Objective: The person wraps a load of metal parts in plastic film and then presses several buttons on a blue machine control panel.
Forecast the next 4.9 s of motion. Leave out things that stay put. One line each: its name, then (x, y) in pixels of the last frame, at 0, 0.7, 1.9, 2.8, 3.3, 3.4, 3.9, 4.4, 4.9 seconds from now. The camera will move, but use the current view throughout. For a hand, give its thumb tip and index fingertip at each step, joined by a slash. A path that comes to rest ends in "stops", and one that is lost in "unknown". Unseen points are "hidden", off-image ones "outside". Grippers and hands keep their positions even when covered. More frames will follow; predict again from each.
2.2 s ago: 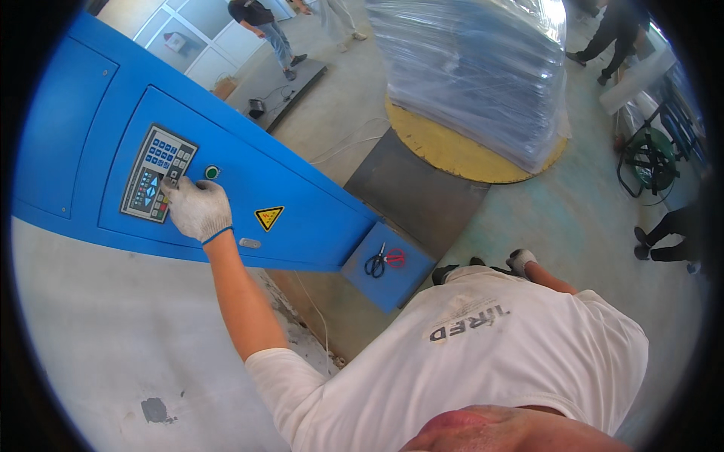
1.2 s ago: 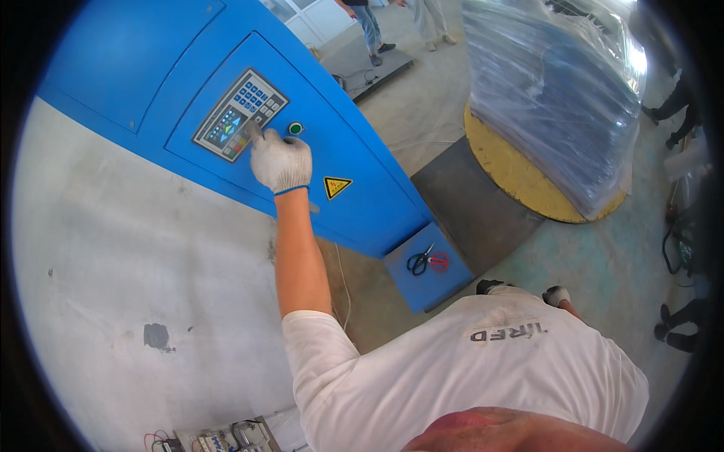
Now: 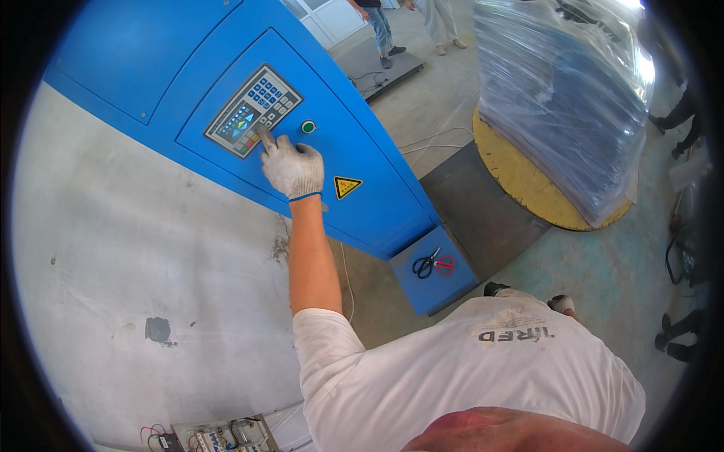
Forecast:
left hand: (295, 146)/(286, 144) (290, 148)/(278, 139) (312, 134)/(302, 127) (289, 142)/(281, 138) (294, 149)/(283, 137) (296, 148)/(286, 137) (297, 144)/(285, 135) (292, 145)/(284, 139) (287, 144)/(277, 134)

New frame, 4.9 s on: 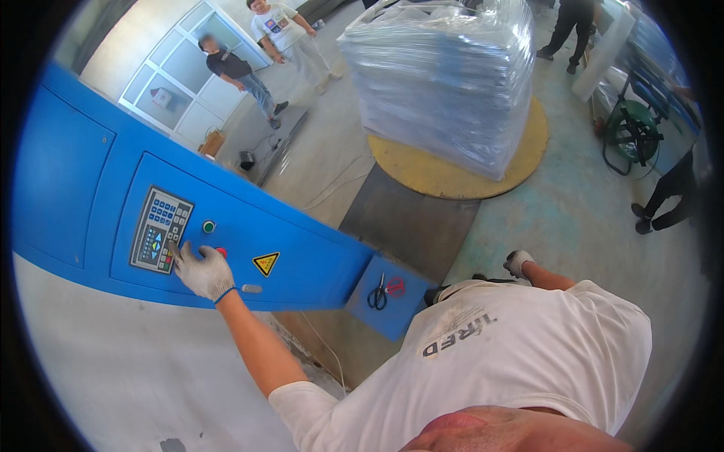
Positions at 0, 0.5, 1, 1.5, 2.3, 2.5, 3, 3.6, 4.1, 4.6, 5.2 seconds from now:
left hand: (198, 250)/(187, 243) (284, 272)/(276, 263) (376, 372)/(373, 369) (394, 369)/(393, 366) (380, 365)/(380, 362) (376, 367)/(373, 364) (358, 364)/(356, 360) (362, 379)/(362, 375) stops
right hand: (504, 265)/(508, 265) (352, 253)/(338, 240) (223, 254)/(197, 240) (294, 294)/(271, 274) (291, 297)/(273, 273) (289, 303)/(269, 279) (205, 265)/(181, 237) (202, 257)/(180, 228) stops

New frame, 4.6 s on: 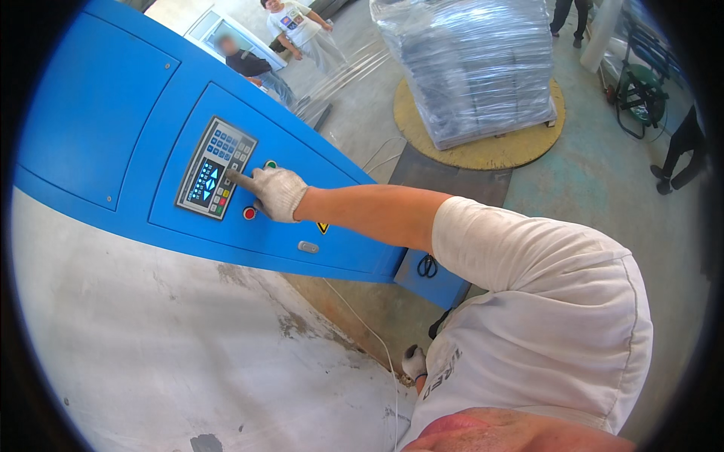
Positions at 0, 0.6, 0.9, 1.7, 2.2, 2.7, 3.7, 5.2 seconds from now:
right hand: (260, 199)/(234, 173) (262, 205)/(235, 176) (268, 202)/(244, 175) (275, 193)/(240, 175) (270, 197)/(240, 178) stops

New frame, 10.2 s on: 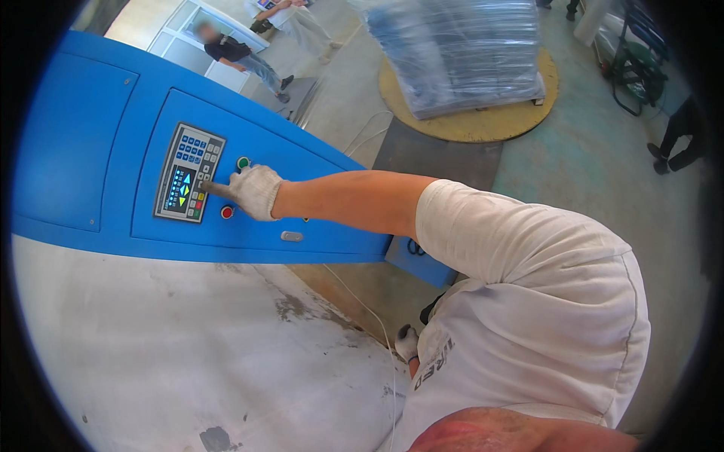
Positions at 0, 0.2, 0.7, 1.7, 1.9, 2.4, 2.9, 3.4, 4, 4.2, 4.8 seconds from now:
left hand: (410, 328)/(408, 325) (410, 325)/(407, 322) (412, 319)/(410, 316) (414, 302)/(412, 297) (406, 303)/(402, 299) (419, 333)/(417, 331) (406, 324)/(403, 321) (410, 329)/(408, 325) (407, 329)/(404, 326) stops
right hand: (243, 194)/(209, 183) (250, 198)/(213, 185) (320, 233)/(293, 202) (391, 235)/(372, 204) (270, 205)/(237, 181) (236, 198)/(213, 169) (235, 200)/(211, 174) (240, 198)/(214, 174) (239, 202)/(215, 180) (241, 202)/(216, 180) (280, 236)/(250, 213)

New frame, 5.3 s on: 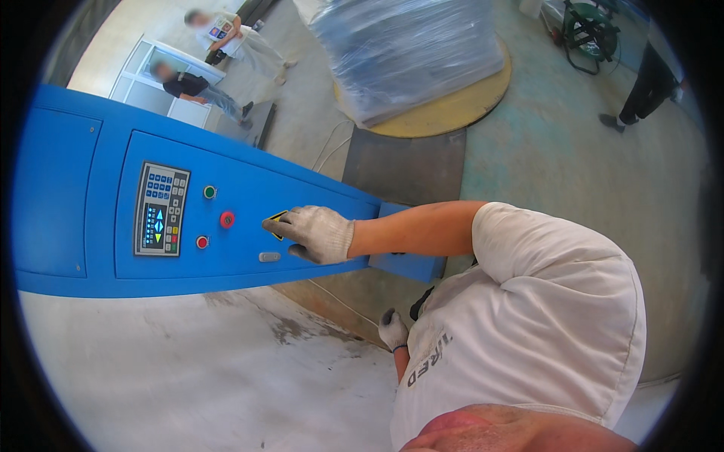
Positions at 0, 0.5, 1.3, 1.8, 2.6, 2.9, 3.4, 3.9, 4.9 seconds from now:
left hand: (395, 313)/(392, 310) (394, 309)/(392, 306) (394, 307)/(393, 302) (395, 302)/(393, 300) (397, 299)/(394, 297) (404, 296)/(401, 293) (402, 319)/(399, 316) (408, 302)/(406, 299) (411, 317)/(409, 315)
right hand: (296, 250)/(267, 225) (303, 245)/(278, 220) (316, 252)/(292, 225) (318, 242)/(292, 217) (327, 245)/(302, 219) (348, 231)/(324, 207) (322, 277)/(290, 257) (360, 237)/(337, 210) (233, 233)/(201, 213)

